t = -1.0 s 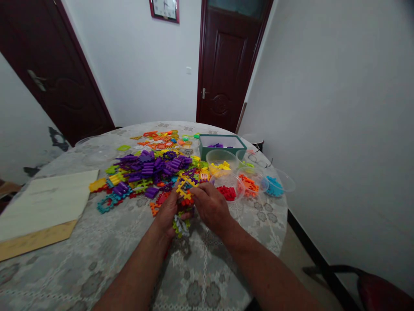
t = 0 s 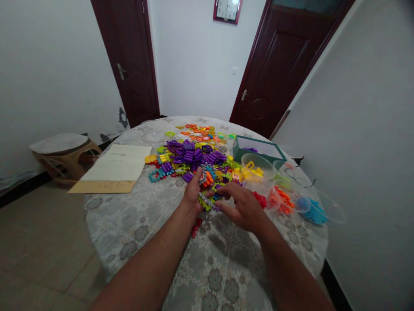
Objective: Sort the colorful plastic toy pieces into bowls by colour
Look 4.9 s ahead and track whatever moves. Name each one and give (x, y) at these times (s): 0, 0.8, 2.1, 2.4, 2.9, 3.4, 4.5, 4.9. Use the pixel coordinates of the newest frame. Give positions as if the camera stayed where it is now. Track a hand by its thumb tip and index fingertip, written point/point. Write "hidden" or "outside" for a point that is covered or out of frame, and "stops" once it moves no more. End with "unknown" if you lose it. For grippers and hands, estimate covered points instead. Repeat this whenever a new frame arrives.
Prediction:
handful of mixed plastic toy pieces: (206, 187) (203, 184) (203, 175) (211, 178) (212, 178) (210, 182) stops
lime green plastic frame piece: (206, 202) (203, 197) (230, 185) (282, 164) hidden hidden hidden hidden
grey square plastic piece: hidden hidden (199, 175) (207, 178) (208, 179) (208, 179) (227, 170) (232, 144)
blue square plastic piece: hidden hidden (206, 168) (215, 171) (215, 171) (214, 172) (215, 175) (211, 174)
left hand: (201, 167)/(208, 178) (196, 166)/(203, 177) (199, 165)/(202, 171) (208, 168)/(210, 171) (206, 169)/(210, 173) (206, 169)/(207, 172) (208, 169)/(210, 174) (204, 168)/(206, 174)
right hand: (219, 200)/(217, 192) (232, 160)/(232, 165) (239, 189)/(234, 190) (292, 170)/(287, 170) (275, 168)/(272, 165) (215, 188)/(215, 178) (233, 173)/(232, 174) (238, 146)/(236, 149)

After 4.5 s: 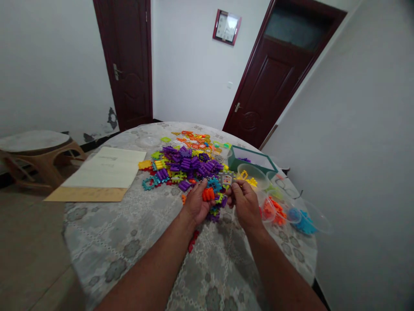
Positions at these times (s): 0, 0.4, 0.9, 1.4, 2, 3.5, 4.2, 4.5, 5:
handful of mixed plastic toy pieces: (211, 192) (208, 191) (208, 191) (210, 195) (208, 193) hidden (216, 191) (219, 195) (213, 191)
grey square plastic piece: (227, 180) (229, 154) hidden hidden hidden hidden hidden hidden hidden
blue square plastic piece: (214, 185) (210, 184) (212, 184) (213, 186) (268, 188) hidden hidden hidden hidden
orange ridged plastic piece: (208, 194) (206, 195) (207, 195) (208, 197) (208, 196) (235, 192) hidden hidden hidden
grey plastic frame piece: hidden hidden hidden hidden hidden hidden (217, 190) (223, 193) (240, 179)
right hand: (233, 184)/(231, 184) (236, 156)/(234, 159) (225, 165)/(221, 164) (219, 193)/(218, 188) (274, 193)/(275, 190) (237, 199)/(235, 192) (243, 196)/(242, 189) (231, 202)/(230, 195) (247, 181)/(245, 177)

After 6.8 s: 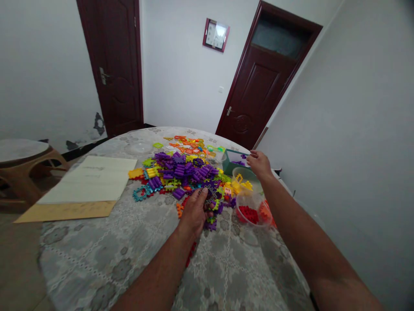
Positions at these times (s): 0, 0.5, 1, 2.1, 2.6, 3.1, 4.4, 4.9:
grey plastic ring piece: (210, 201) (214, 202) (218, 200) hidden hidden hidden hidden hidden
flat purple plastic piece: hidden hidden hidden (215, 191) (242, 161) hidden hidden hidden
left hand: (210, 187)/(208, 193) (214, 190)/(211, 191) (212, 192)/(215, 194) (212, 188)/(212, 197) (199, 186)/(200, 191) (188, 183)/(189, 184) (202, 228)/(198, 199) (199, 222)/(197, 193)

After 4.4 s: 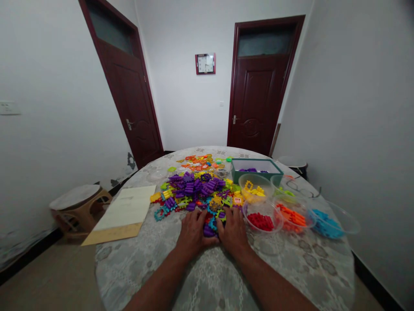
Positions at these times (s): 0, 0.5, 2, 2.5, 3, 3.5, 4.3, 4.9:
stack of purple, blue and green toy pieces: (211, 223) (211, 225) (217, 229) (218, 228) (217, 228) (218, 226) (218, 223) (217, 220)
left hand: (216, 240)/(208, 212) (213, 235)/(206, 206) (213, 237)/(217, 215) (217, 237)/(217, 218) (226, 251)/(218, 216) (223, 238)/(215, 216) (223, 239)/(218, 213) (221, 230)/(216, 217)
right hand: (220, 218)/(223, 209) (218, 221)/(220, 209) (221, 213)/(215, 222) (220, 218)/(214, 220) (221, 214)/(216, 220) (221, 215)/(217, 219) (222, 212)/(219, 217) (227, 210)/(220, 214)

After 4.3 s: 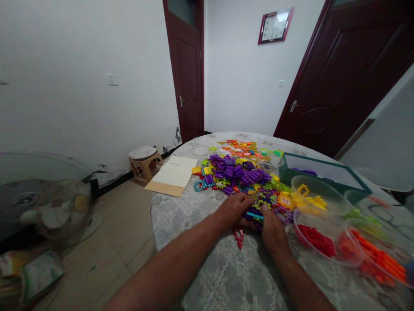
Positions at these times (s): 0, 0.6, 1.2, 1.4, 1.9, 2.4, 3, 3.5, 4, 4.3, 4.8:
stack of purple, blue and green toy pieces: (255, 214) (255, 211) (236, 194) (242, 198) (246, 204) (242, 199) (244, 199) stops
small grey plastic gear piece: hidden hidden hidden hidden (268, 204) (268, 205) (275, 185) (281, 157) hidden hidden hidden
lime green plastic gear ring: hidden hidden hidden hidden (252, 200) (248, 190) (247, 188) (249, 190) (251, 190) (258, 185) (317, 204)
lime green plastic gear piece: hidden hidden hidden hidden hidden hidden (253, 199) (255, 200) (256, 201) (259, 205) (256, 198)
left hand: (257, 232)/(256, 204) (258, 223)/(254, 208) (242, 193)/(234, 184) (248, 199)/(241, 188) (251, 208)/(247, 196) (245, 202)/(242, 190) (248, 203)/(246, 191) (248, 204)/(246, 190) (250, 206)/(250, 190) (250, 208)/(251, 190) (251, 204)/(249, 188)
right hand: (264, 206)/(255, 208) (272, 206)/(258, 206) (259, 207)/(254, 201) (263, 206)/(265, 193) (265, 207)/(266, 194) (272, 206)/(272, 201) (281, 184)/(280, 185) (287, 159)/(281, 155) (260, 194)/(253, 187) (266, 189)/(263, 192) (329, 213)/(329, 216)

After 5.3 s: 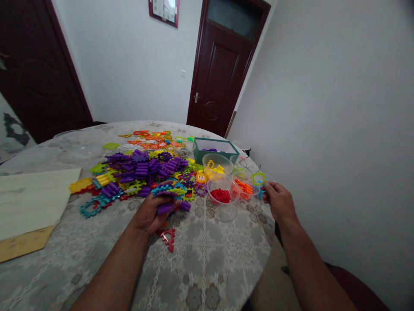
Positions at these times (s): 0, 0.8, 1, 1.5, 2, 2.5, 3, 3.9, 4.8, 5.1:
lime green plastic gear ring: (259, 180) (239, 167) stops
lime green plastic gear piece: (177, 191) (182, 195) (181, 197) (210, 186) hidden hidden hidden hidden hidden hidden
purple plastic gear piece: hidden hidden hidden (168, 195) (168, 195) (171, 197) (179, 195) (221, 180) hidden hidden
blue plastic gear ring: hidden hidden hidden (181, 194) (181, 195) (185, 194) (185, 194) (183, 194) (184, 195) (194, 197)
left hand: (172, 199)/(170, 182) (177, 203)/(174, 183) (178, 203)/(176, 183) (177, 201)/(173, 183) (177, 202)/(175, 183) (180, 203)/(177, 183) (180, 205)/(178, 188) (176, 200)/(172, 184) (178, 197)/(176, 187) (177, 195)/(174, 187)
right hand: (264, 183)/(264, 186) (207, 190)/(203, 184) (187, 202)/(182, 200) (217, 189)/(217, 193) (256, 162)/(253, 157) (209, 196)/(205, 193) (186, 196)/(183, 195) (226, 181)/(223, 177) (187, 196)/(183, 191) (199, 195)/(196, 190)

